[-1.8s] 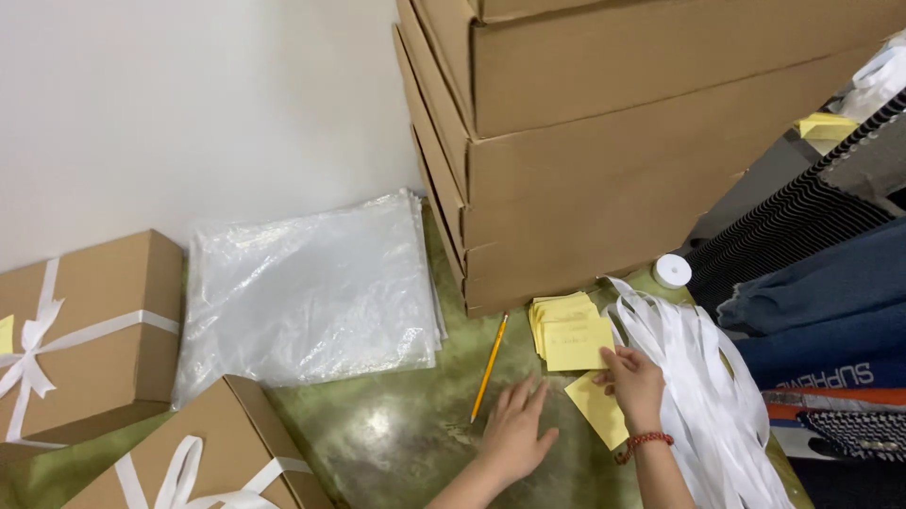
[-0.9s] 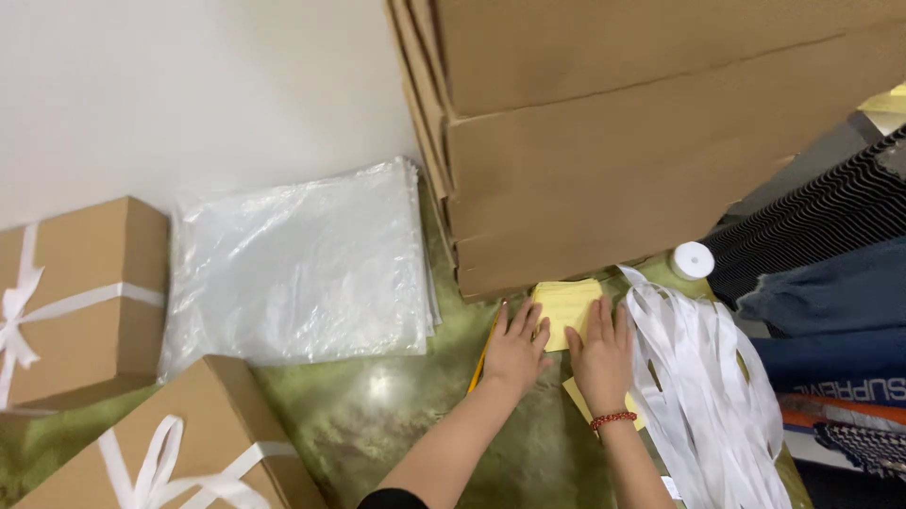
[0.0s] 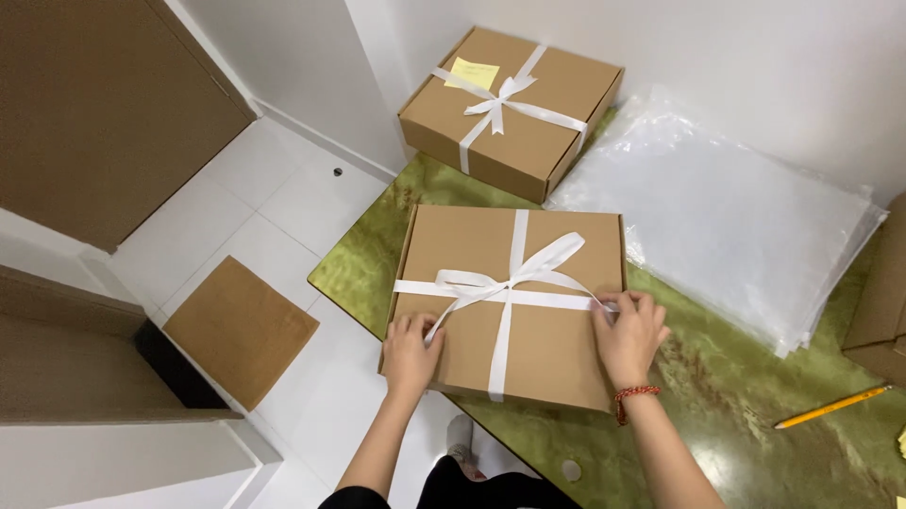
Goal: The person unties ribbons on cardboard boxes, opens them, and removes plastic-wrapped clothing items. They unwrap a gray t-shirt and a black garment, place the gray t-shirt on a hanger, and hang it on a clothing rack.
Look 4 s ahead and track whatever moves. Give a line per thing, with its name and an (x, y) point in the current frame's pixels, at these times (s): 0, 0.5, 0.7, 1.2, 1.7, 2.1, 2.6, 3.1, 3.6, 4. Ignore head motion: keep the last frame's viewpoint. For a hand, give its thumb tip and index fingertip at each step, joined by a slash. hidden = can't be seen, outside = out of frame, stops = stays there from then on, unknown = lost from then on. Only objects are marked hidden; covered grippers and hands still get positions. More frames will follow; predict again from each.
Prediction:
long white ribbon: (507, 288) (508, 289) (510, 289) (506, 292) (515, 291) (510, 300) (558, 276) (496, 295) (502, 295) (508, 295)
left hand: (440, 333)/(435, 326) (332, 264)/(332, 274) (313, 244)/(315, 252) (318, 221)/(320, 227) (350, 216)/(345, 201) (526, 287)/(524, 266) (524, 189)/(539, 192) (401, 109)/(412, 103) (382, 137)/(380, 130) (423, 256)/(409, 228)
right hand: (594, 305)/(600, 302) (775, 338)/(775, 345) (829, 372)/(818, 391) (851, 381)/(850, 397) (704, 333)/(734, 315) (486, 320)/(500, 317) (579, 328)/(572, 332) outside (643, 396)/(642, 412) (618, 375)/(625, 400)

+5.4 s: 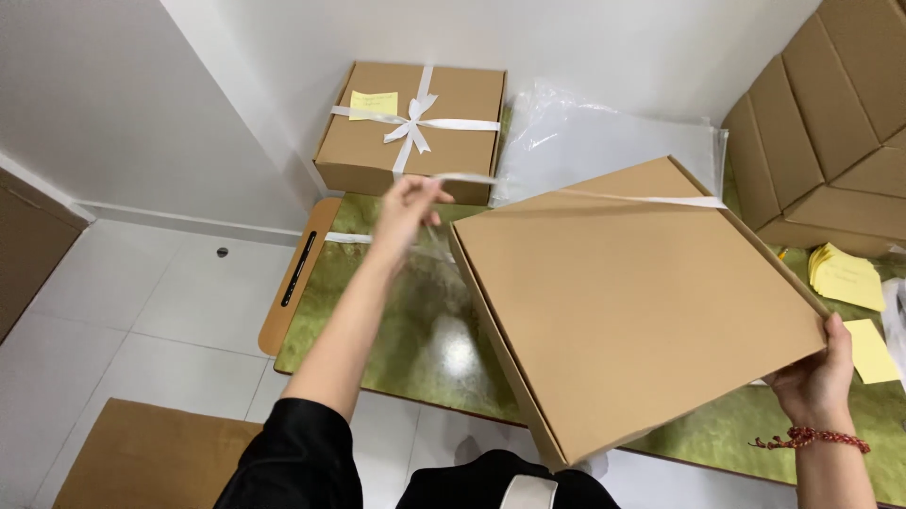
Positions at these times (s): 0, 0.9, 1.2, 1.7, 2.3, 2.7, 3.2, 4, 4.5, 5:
brown cardboard mailer box: (637, 311) (679, 221) (665, 181) (618, 201) (606, 205) stops
long white ribbon: (545, 191) (380, 275) (390, 278) (407, 287) (621, 378) outside outside outside outside outside
left hand: (437, 184)/(439, 189) (227, 201)/(235, 213) (343, 193)/(344, 206) (569, 260)/(569, 276) (762, 284)/(755, 283) outside outside outside outside outside
right hand: (830, 317)/(794, 302) (831, 280)/(818, 269) (824, 230)/(794, 236) (719, 247)/(711, 240) (729, 301)/(622, 365) outside outside outside outside outside

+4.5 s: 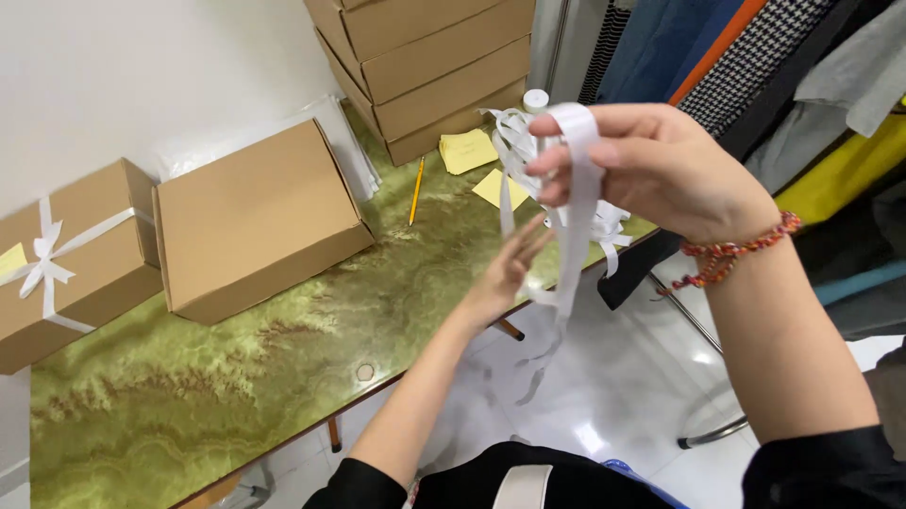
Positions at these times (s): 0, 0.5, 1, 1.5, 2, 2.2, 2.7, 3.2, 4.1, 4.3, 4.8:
long white ribbon: (573, 219) (628, 220) (593, 283) (643, 278) (553, 226) (575, 236) (604, 89) (579, 126) (564, 145) hidden hidden
left hand: (516, 266)/(541, 218) (599, 335)/(596, 350) (702, 199)/(698, 217) (732, 213)/(733, 217) (444, 130)/(453, 128) (473, 220)/(466, 238) (630, 114)/(625, 86) (541, 115)/(549, 120) (483, 214)/(486, 189) (455, 284)/(443, 260) (401, 350)/(386, 324)
right hand: (587, 154)/(532, 131) (675, 99)/(663, 89) (546, 303)/(533, 300) (639, 221)/(609, 233) (632, 301)/(649, 326) (655, 236)/(680, 264) (584, 36)/(594, 10) (606, 158)/(623, 144) (561, 240)/(569, 211) (526, 293)/(527, 269) (429, 343)/(422, 330)

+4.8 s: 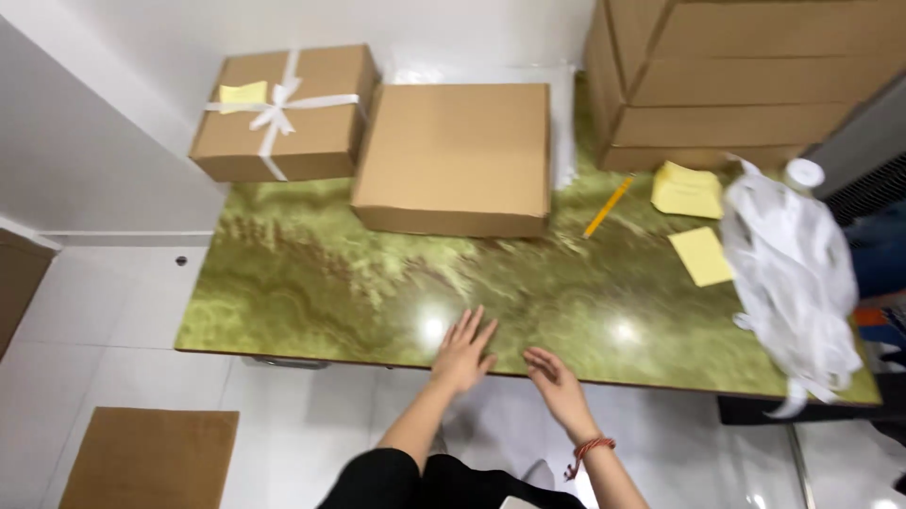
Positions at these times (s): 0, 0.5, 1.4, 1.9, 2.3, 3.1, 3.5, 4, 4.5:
brown cardboard mailer box: (456, 156) (456, 156) (451, 161) (411, 200) (393, 220) (333, 213) (352, 211) stops
left hand: (497, 354)/(494, 319) (402, 328)/(400, 284) (395, 304)/(399, 283) (361, 276)/(358, 267) (320, 255)/(310, 244) (325, 301)/(285, 273) (327, 303)/(286, 273) (313, 298)/(269, 269) (285, 273)/(294, 284)
right hand: (528, 368)/(527, 349) (455, 233)/(448, 250) (447, 207)/(473, 238) (428, 178)/(439, 175) (393, 159)/(398, 151) (261, 159)/(288, 127) (367, 233)/(386, 200) (399, 302)/(427, 272) (411, 288)/(416, 279)

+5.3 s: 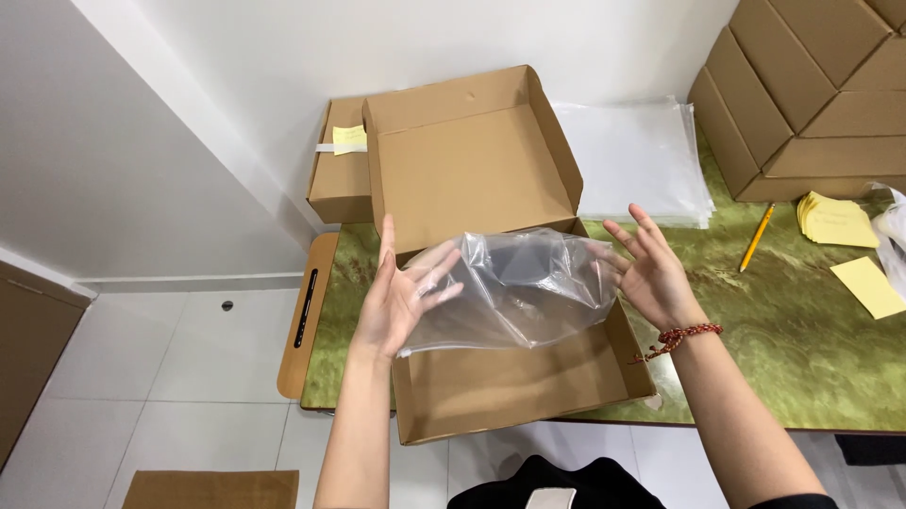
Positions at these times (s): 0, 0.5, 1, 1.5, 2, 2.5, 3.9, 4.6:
clear plastic zip bag: (510, 293) (546, 294) (576, 370) (603, 390) (624, 378) (621, 376) (624, 384) (617, 409)
folded dark garment: (527, 263) (532, 276) (513, 316) (528, 327) (527, 328) (523, 326) (514, 331) (514, 331)
left hand: (390, 251)/(387, 216) (452, 286)/(462, 232) (510, 429)/(496, 371) outside outside (644, 500)/outside (628, 492)/outside outside
right hand: (638, 230)/(631, 206) (684, 233)/(649, 208) (680, 323)/(655, 299) (761, 346)/(745, 311) outside (665, 507)/outside (712, 408)/(721, 433) (766, 390)/(777, 420)

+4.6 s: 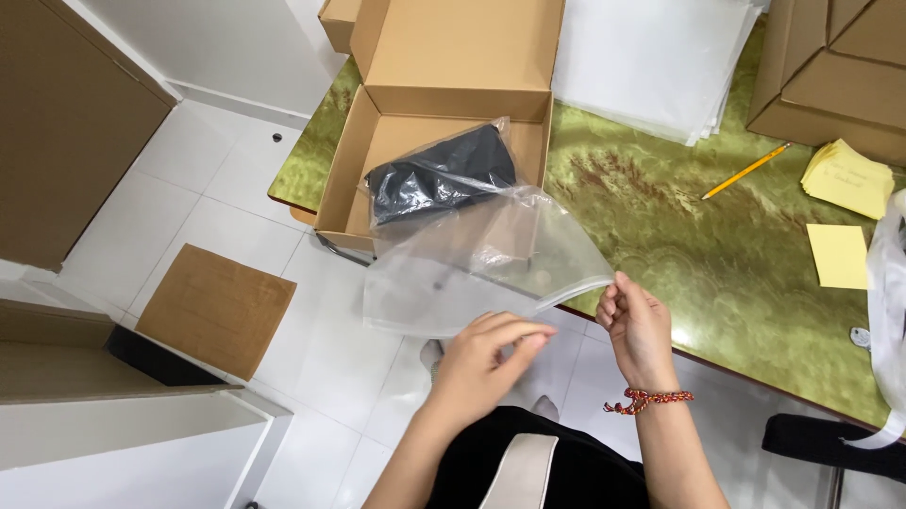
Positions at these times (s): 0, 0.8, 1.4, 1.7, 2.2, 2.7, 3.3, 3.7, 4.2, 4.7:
clear plastic zip bag: (474, 243) (485, 242) (483, 231) (487, 233) (487, 231) (477, 227) (515, 262) (514, 251) (506, 204) (468, 148)
folded dark garment: (442, 175) (442, 175) (442, 175) (442, 175) (442, 175) (442, 175) (442, 175) (431, 167) (412, 138) (381, 119)
left hand: (539, 338)/(554, 334) (491, 310)/(445, 273) (458, 300)/(424, 249) (437, 298)/(407, 255) (459, 276)/(468, 264) (404, 287)/(417, 212) (381, 265)/(385, 225) (337, 188)/(355, 176) (318, 139)/(331, 126) (331, 111)/(335, 116)
right hand: (617, 274)/(611, 299) (647, 275)/(636, 292) (515, 308)/(495, 307) (483, 275)/(494, 222) (467, 286)/(476, 220) (470, 263)/(489, 218) (474, 221)/(478, 226) (444, 167)/(450, 186) (431, 134)/(435, 141) (415, 110)/(429, 109)

